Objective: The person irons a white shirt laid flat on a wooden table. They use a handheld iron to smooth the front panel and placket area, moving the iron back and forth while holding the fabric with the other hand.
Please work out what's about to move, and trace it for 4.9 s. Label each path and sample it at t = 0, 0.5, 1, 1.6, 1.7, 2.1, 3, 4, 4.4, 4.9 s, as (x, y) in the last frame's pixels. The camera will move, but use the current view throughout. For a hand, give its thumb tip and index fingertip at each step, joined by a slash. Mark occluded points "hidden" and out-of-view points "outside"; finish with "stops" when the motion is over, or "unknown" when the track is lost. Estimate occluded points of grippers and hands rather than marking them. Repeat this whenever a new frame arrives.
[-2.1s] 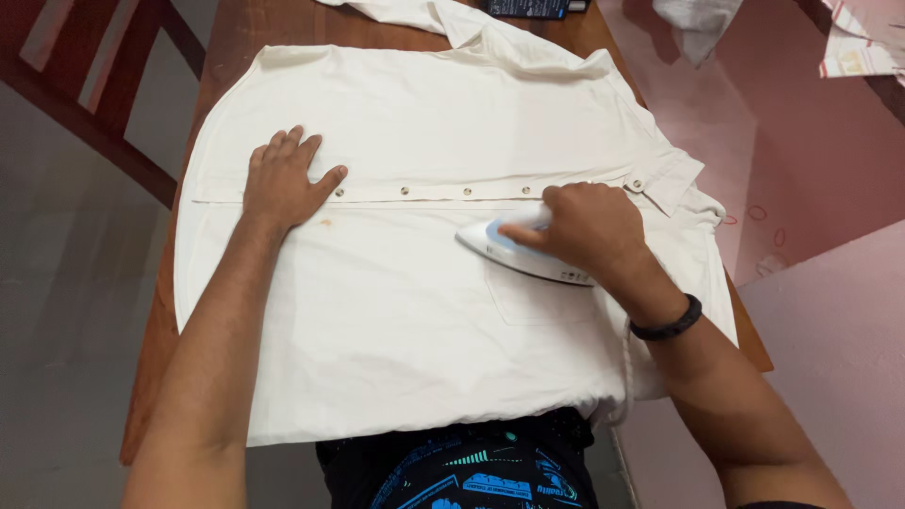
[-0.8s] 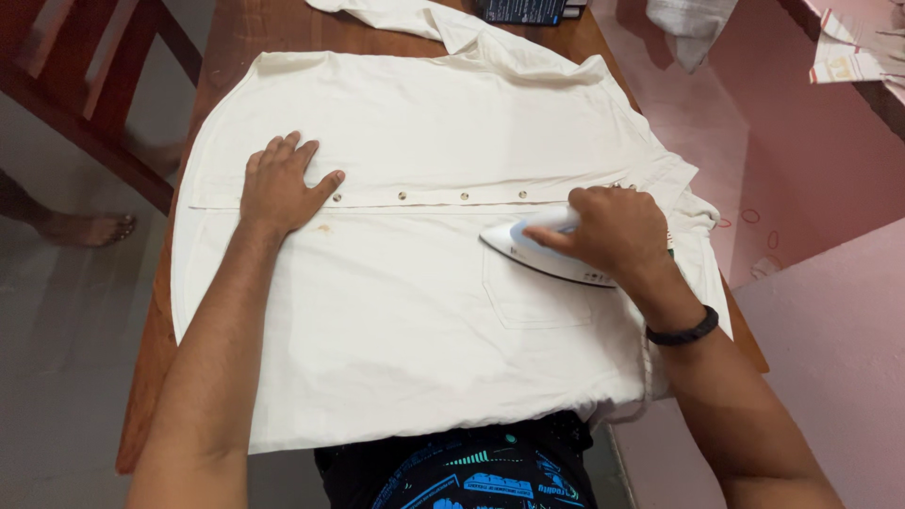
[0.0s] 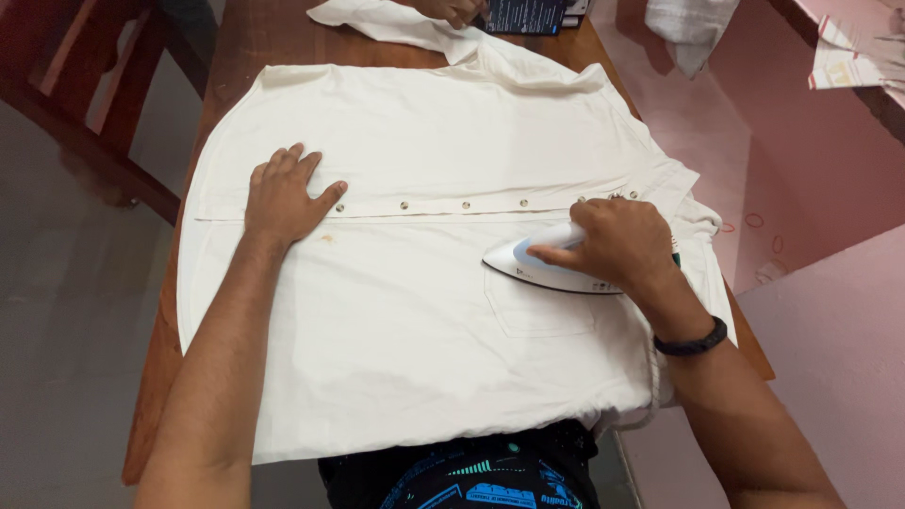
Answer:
white and blue clothes iron: (568, 262) (572, 260) (569, 261) (561, 258) (558, 263) (529, 148) (512, 168) (521, 164) (506, 176) (526, 182)
left hand: (342, 187)/(315, 155) (343, 188)/(316, 156) (344, 187)/(316, 155) (344, 186)/(312, 152) (342, 186)/(311, 153) (343, 187)/(311, 156) (415, 215)/(410, 178) (505, 246)/(498, 211) (503, 246)/(497, 209) (500, 248)/(494, 216)
right hand: (530, 254)/(591, 238) (533, 251)/(596, 236) (532, 254)/(596, 240) (525, 253)/(584, 237) (524, 262)/(575, 238) (505, 138)/(563, 131) (476, 159)/(518, 138) (491, 153)/(536, 133) (473, 169)/(513, 141) (495, 176)/(539, 155)

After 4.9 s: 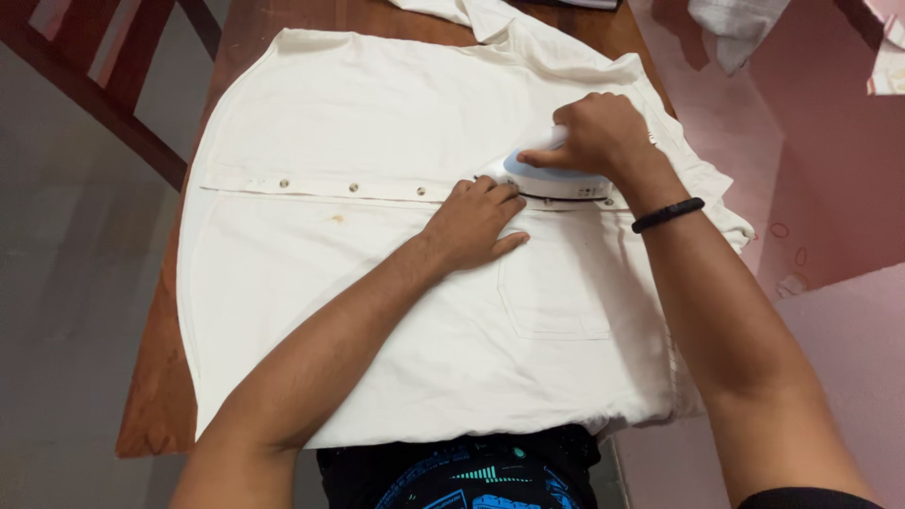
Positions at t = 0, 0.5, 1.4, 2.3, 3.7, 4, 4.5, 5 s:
white and blue clothes iron: (557, 170) (558, 167) (565, 164) (597, 156) (512, 110) (574, 113) (630, 127) (478, 139)
left hand: (524, 240)/(520, 205) (456, 168)/(436, 127) (433, 173)/(401, 129) (434, 174)/(401, 126) (343, 134)/(322, 103) (342, 136)/(321, 105) (339, 136)/(318, 104) (335, 131)/(307, 93)
right hand: (524, 161)/(573, 141) (522, 155)/(574, 136) (529, 150)/(581, 134) (560, 138)/(615, 125) (501, 67)/(517, 62) (565, 75)/(585, 70) (615, 87)/(642, 75) (451, 138)/(481, 98)

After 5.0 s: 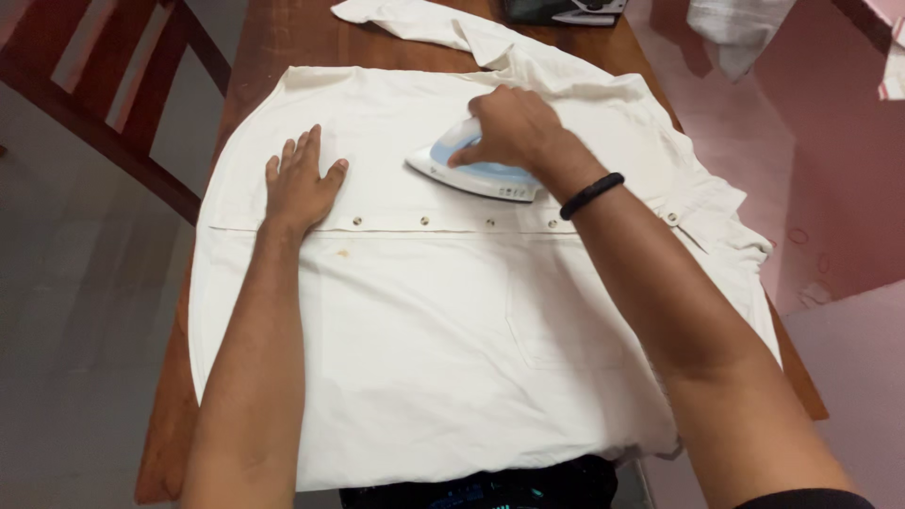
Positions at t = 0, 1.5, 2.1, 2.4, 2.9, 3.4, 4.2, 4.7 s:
white and blue clothes iron: (481, 165) (522, 168) (539, 165) (550, 167) (599, 161) (540, 186) (501, 174) (508, 137)
left hand: (343, 164)/(315, 129) (346, 167)/(321, 139) (348, 168)/(322, 140) (349, 170)/(325, 141) (347, 168)/(322, 139) (394, 181)/(387, 153) (404, 182)/(400, 154) (404, 184)/(396, 153)
right hand: (455, 167)/(482, 126) (491, 168)/(527, 128) (510, 155)/(553, 134) (529, 159)/(565, 126) (571, 148)/(619, 125) (516, 195)/(544, 155) (482, 183)/(505, 136) (486, 116)/(528, 91)

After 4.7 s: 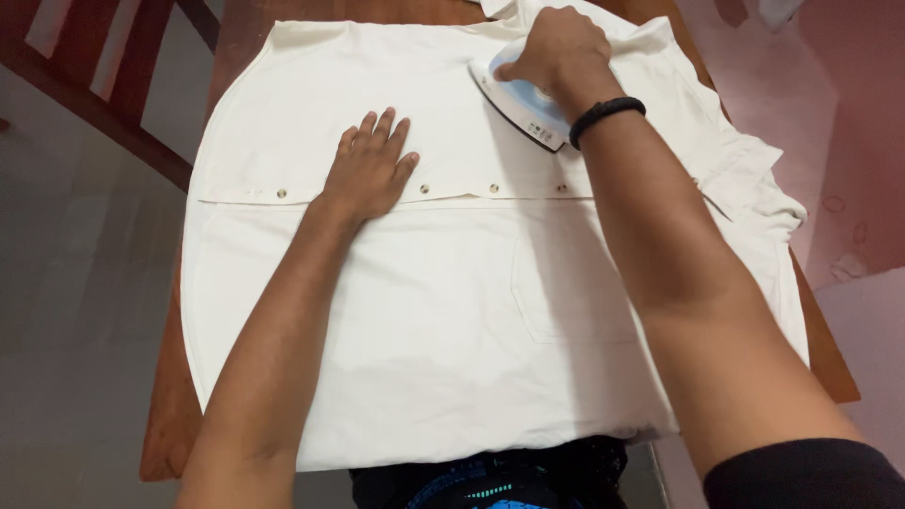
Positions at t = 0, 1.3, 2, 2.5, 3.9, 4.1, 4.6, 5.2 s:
white and blue clothes iron: (526, 100) (419, 107) (564, 105) (486, 130) (600, 143) (628, 129) (636, 104) (476, 302)
left hand: (412, 156)/(403, 121) (339, 130)/(312, 103) (341, 134)/(308, 103) (335, 135)/(303, 105) (343, 135)/(308, 105) (342, 134)/(307, 103) (353, 142)/(328, 101) (355, 339)/(327, 263)
right hand: (502, 76)/(549, 47) (388, 85)/(412, 42) (535, 79)/(581, 54) (452, 113)/(498, 80) (566, 132)/(622, 109) (590, 104)/(650, 85) (620, 105)/(656, 72) (465, 301)/(474, 261)

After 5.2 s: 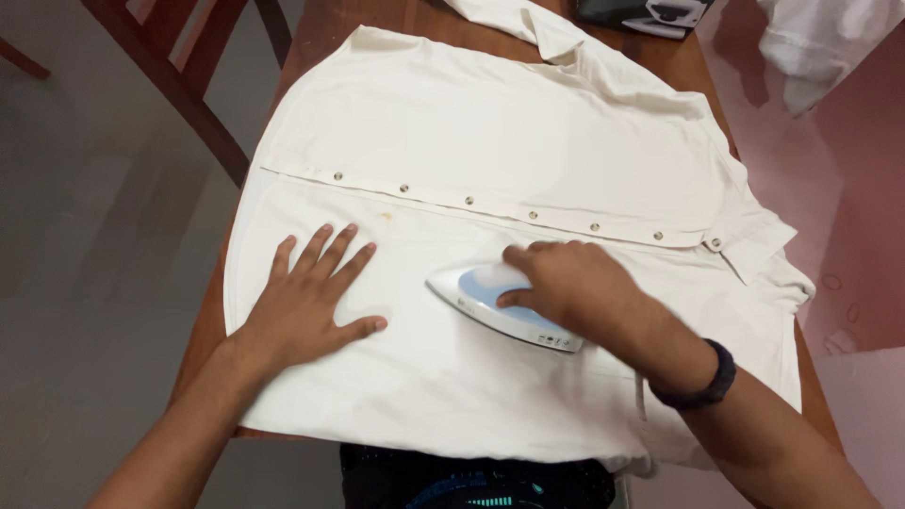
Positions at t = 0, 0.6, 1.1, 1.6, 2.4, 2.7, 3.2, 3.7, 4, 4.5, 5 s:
white and blue clothes iron: (515, 303) (575, 281) (637, 322) (581, 347) (581, 347) (567, 339) (461, 267) (461, 245) (561, 267) (721, 318) (575, 327)
left hand: (382, 323)/(366, 248) (437, 278)/(417, 217) (440, 282)/(419, 217) (411, 258)/(386, 195) (367, 217)/(338, 160) (372, 328)/(356, 259) (345, 198)/(352, 188) (363, 221)/(363, 197) (369, 227)/(362, 200) (368, 228)/(358, 199) (511, 258)/(519, 239)
right hand: (498, 302)/(509, 268) (556, 280)/(568, 243) (625, 314)/(641, 284) (640, 257)/(647, 215) (652, 243)/(677, 197) (596, 342)/(596, 292) (450, 240)/(450, 203) (449, 225)/(455, 186) (553, 246)/(564, 209) (718, 301)/(728, 269) (557, 310)/(559, 273)

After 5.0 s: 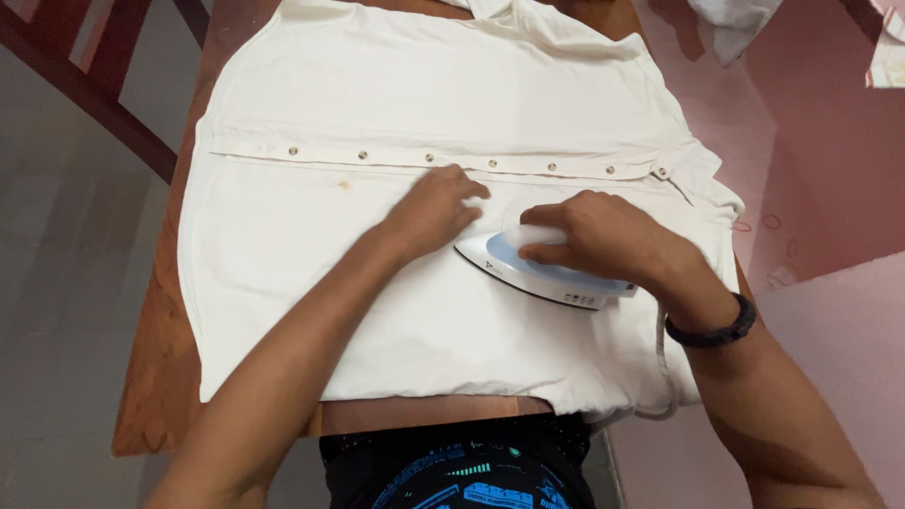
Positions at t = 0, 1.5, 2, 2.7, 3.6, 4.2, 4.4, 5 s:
white and blue clothes iron: (547, 266) (588, 291) (635, 260) (680, 243) (505, 285) (435, 323) (423, 267) (407, 227)
left hand: (480, 215)/(486, 197) (475, 252)/(478, 207) (527, 298)/(512, 226) (524, 296)/(509, 226) (359, 358)/(329, 293) (342, 281)/(321, 232) (328, 220)/(316, 183) (313, 207)/(302, 172)
right hand: (529, 255)/(527, 222) (573, 288)/(557, 238) (615, 243)/(612, 209) (661, 224)/(671, 191) (494, 283)/(486, 237) (427, 330)/(412, 284) (401, 263)/(399, 224) (385, 219)/(386, 180)

